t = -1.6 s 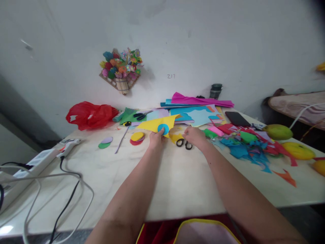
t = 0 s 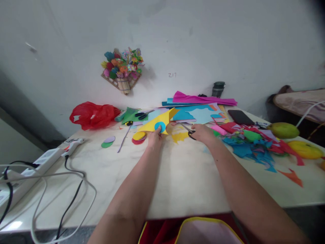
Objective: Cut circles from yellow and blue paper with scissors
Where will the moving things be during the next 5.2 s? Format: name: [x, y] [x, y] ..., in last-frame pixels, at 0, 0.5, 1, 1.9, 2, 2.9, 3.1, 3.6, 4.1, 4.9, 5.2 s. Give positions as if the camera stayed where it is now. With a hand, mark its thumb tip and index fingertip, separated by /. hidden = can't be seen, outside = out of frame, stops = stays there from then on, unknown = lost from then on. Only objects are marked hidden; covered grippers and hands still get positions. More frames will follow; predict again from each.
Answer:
black-handled scissors: [189, 131] [186, 136] [179, 137] [177, 137] stops
right hand: [192, 134]/[191, 131] [181, 142]/[185, 140] [174, 139]/[180, 141] [168, 135]/[174, 139] [168, 134]/[174, 140] [167, 133]/[173, 140] [167, 133]/[173, 140] [166, 134]/[173, 139] [166, 134]/[173, 139] [169, 135]/[173, 139] [168, 136]/[173, 138]

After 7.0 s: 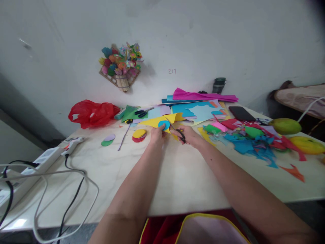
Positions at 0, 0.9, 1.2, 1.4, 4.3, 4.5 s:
right hand: [170, 132]/[175, 134] [170, 132]/[175, 133] [170, 133]/[176, 133] [170, 133]/[177, 134] [175, 131]/[182, 133] [175, 132]/[182, 134]

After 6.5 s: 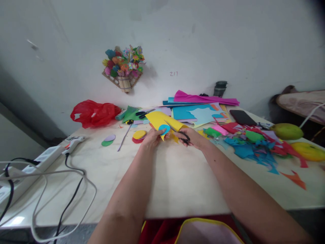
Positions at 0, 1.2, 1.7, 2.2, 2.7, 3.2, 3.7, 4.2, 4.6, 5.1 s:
right hand: [174, 135]/[179, 137] [172, 138]/[179, 138] [173, 137]/[178, 138] [173, 138]/[179, 139] [173, 137]/[178, 138] [173, 137]/[177, 138] [168, 139]/[177, 132] [171, 140]/[178, 133] [173, 139]/[176, 129] [173, 137]/[175, 132]

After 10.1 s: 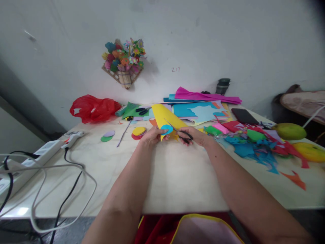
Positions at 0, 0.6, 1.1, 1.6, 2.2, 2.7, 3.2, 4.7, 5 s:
yellow paper sheet: [166, 119] [166, 118] [166, 118] [167, 119] [168, 120] [168, 120] [172, 122] stops
black-handled scissors: [179, 131] [179, 131] [179, 132] [179, 132] [179, 133] [182, 134] [192, 127] [192, 131] [192, 131]
right hand: [176, 133]/[181, 137] [176, 134]/[180, 137] [177, 134]/[181, 137] [179, 136]/[180, 137] [178, 136]/[177, 138] [180, 138]/[181, 140] [192, 127]/[189, 131] [169, 130]/[172, 133] [167, 128]/[169, 131]

